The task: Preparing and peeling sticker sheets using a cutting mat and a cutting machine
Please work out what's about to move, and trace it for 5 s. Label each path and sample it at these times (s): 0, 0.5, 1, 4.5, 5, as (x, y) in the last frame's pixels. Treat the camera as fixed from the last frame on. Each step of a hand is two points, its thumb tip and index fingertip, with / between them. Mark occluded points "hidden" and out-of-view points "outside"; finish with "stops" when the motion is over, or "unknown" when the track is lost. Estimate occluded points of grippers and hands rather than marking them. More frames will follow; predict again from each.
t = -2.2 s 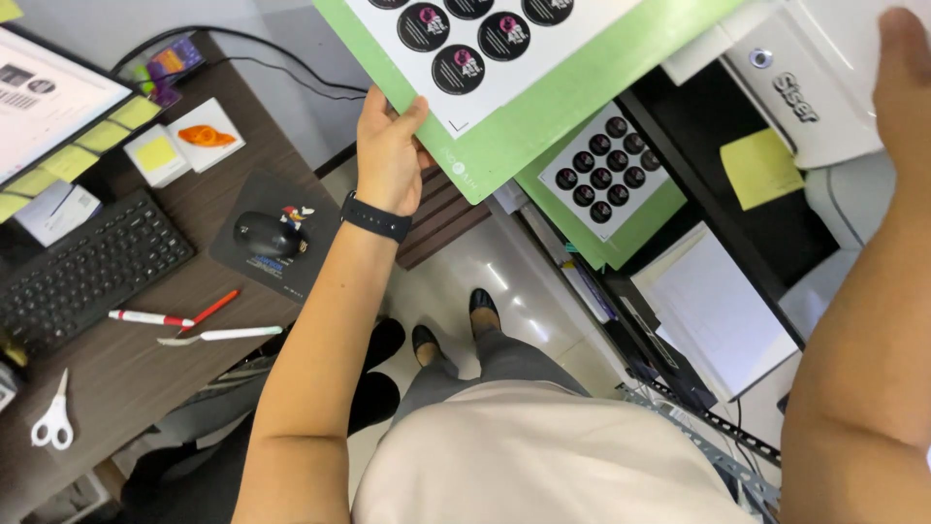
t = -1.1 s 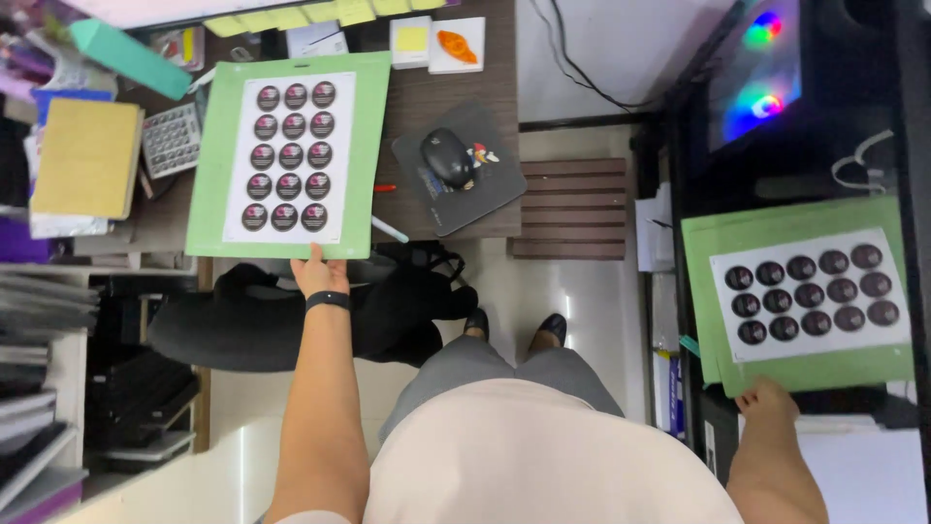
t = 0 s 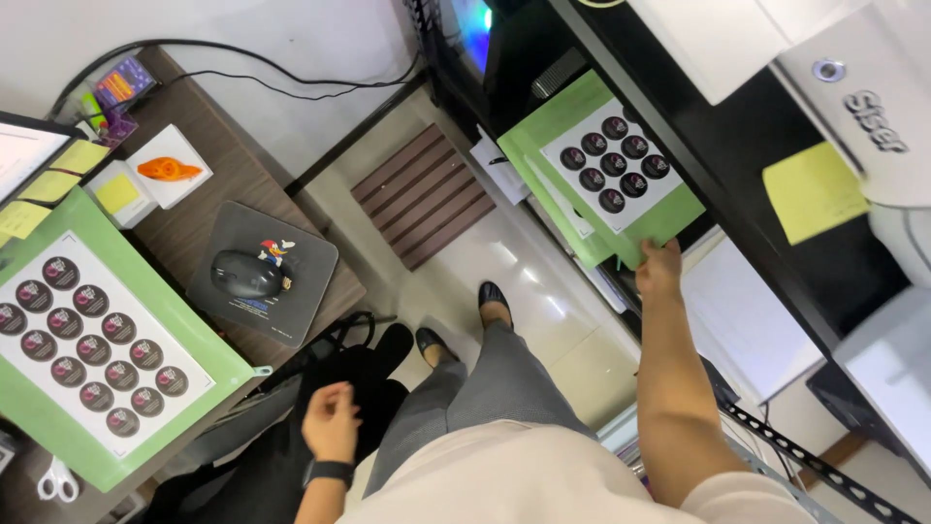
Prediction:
green cutting mat with sticker sheet: (611, 164) (348, 262) (396, 71) outside outside
left hand: (346, 388)/(346, 387) (367, 388)/(345, 346) (337, 219)/(301, 127) (368, 169)/(344, 140) (413, 285)/(417, 276)
right hand: (642, 241)/(653, 228) (471, 395)/(469, 352) outside unknown

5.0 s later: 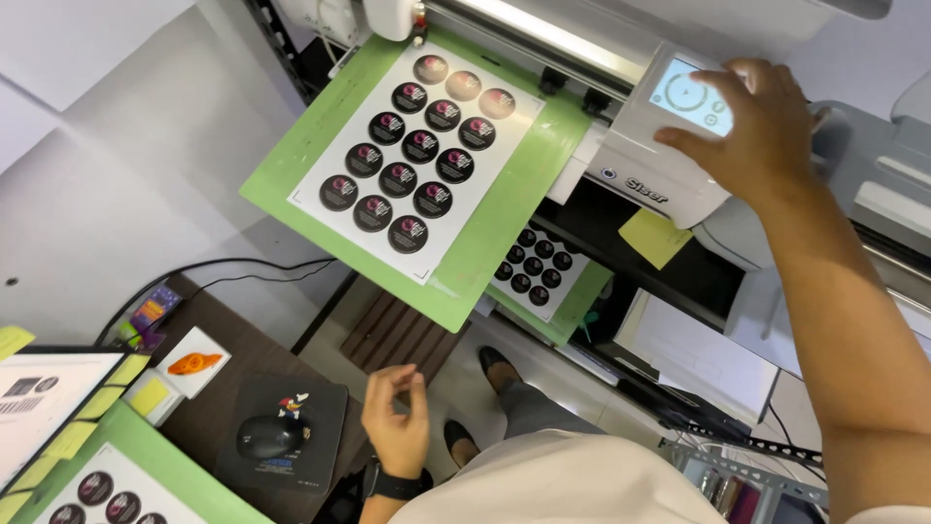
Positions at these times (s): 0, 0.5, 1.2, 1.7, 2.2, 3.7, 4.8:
left hand: (415, 377)/(417, 370) (453, 394)/(459, 396) (453, 386)/(461, 387) (452, 381)/(458, 379) (456, 375)/(463, 374) (460, 379)/(466, 377) (360, 511)/(357, 504)
right hand: (661, 137)/(695, 77) (670, 133)/(704, 82) (667, 131)/(700, 75) (664, 135)/(699, 73) (666, 137)/(679, 84) (660, 132)/(704, 101) (697, 119)/(709, 101)

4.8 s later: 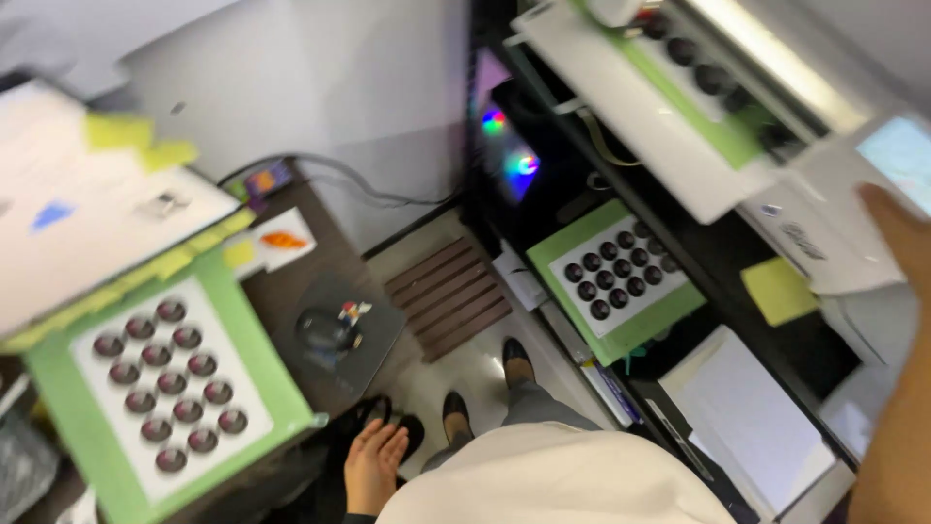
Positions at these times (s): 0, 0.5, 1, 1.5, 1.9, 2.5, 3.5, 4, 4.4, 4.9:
green cutting mat: (167, 386) (167, 386) (167, 386) (172, 385) (155, 390) outside outside outside outside outside
sheet of round black stickers: (170, 384) (170, 384) (170, 384) (169, 388) (153, 392) outside hidden hidden hidden outside
left hand: (383, 426)/(379, 420) (252, 462)/(258, 470) (252, 456)/(265, 459) (281, 426)/(296, 425) (248, 431)/(236, 423) outside unknown

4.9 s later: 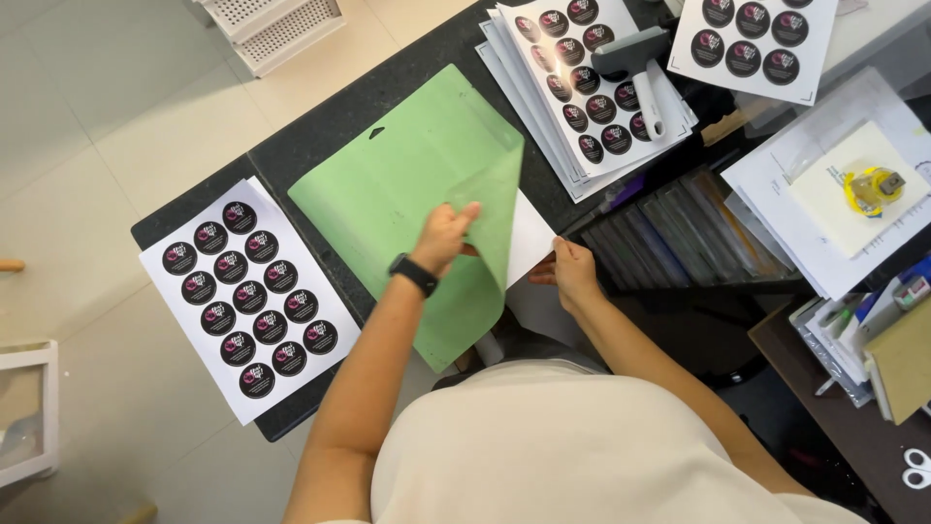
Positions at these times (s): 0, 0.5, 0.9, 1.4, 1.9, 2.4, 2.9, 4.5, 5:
green cutting mat: (415, 211) (390, 216) (392, 208) (458, 196) (419, 186) (306, 118) (305, 155) (407, 179) (407, 179)
sheet of round black stickers: (528, 236) (491, 224) (500, 211) (501, 229) (503, 246) (477, 205) (564, 129) outside (788, 24)
sheet of round black stickers: (585, 80) (585, 80) (585, 80) (585, 80) (585, 80) (585, 80) (585, 80) (585, 80) (587, 61)
left hand: (477, 206)/(474, 220) (330, 249)/(333, 252) (346, 256)/(347, 256) (496, 332)/(502, 265) (420, 247)/(415, 239) (178, 146)/(173, 154) (175, 218)/(181, 222) (560, 169)/(556, 146) (564, 141)/(551, 126)
right hand: (556, 240)/(541, 247) (553, 243)/(541, 253) (526, 249)/(516, 253) (497, 276)/(495, 277) (499, 271)/(500, 269) (512, 262)/(511, 262) (640, 133)/(636, 128) outside (809, 64)/(823, 16)

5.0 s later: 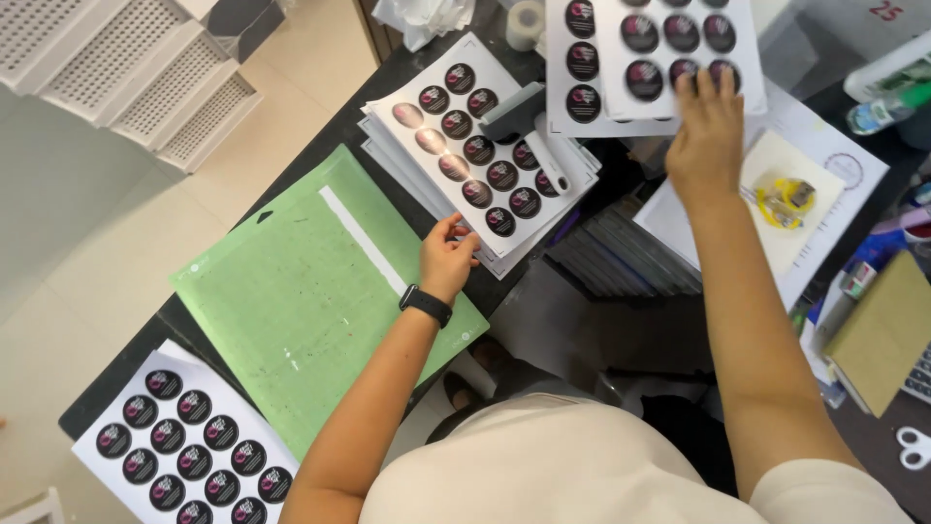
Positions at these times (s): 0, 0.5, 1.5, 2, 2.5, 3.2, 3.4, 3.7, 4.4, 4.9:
sheet of round black stickers: (681, 36) (540, 174) stops
sheet of round black stickers: (477, 148) (473, 151) (295, 344) (310, 343) (319, 311) (326, 309) (326, 308) (328, 307) stops
grey hand roller with white handle: (529, 131) (523, 136) (359, 311) stops
left hand: (475, 233)/(462, 214) (491, 197)/(487, 211) (300, 409)/(293, 409) (353, 422)/(335, 387) (348, 395)/(346, 390) stops
right hand: (690, 120)/(687, 77) (528, 197)/(528, 161) (409, 328)/(392, 313) (449, 329)/(424, 309) (447, 311)/(450, 294) stops

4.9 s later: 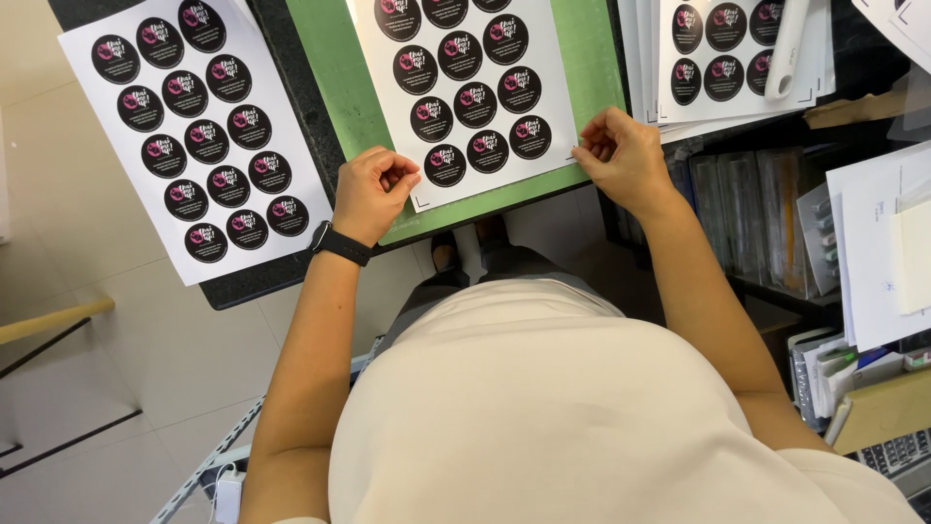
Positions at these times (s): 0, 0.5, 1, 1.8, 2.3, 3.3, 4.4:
grey hand roller with white handle: (787, 44) (787, 44) (787, 44) (580, 138) outside outside (291, 137)
left hand: (415, 177)/(416, 174) (417, 178)/(416, 173) (424, 180)/(425, 169) (453, 218)/(425, 161) (452, 218)/(414, 160) (454, 217)/(403, 152) (371, 195)/(382, 174)
right hand: (574, 152)/(585, 140) (574, 153)/(584, 141) (645, 111)/(635, 97) (663, 163)/(644, 122) outside outside (443, 150)/(408, 91)

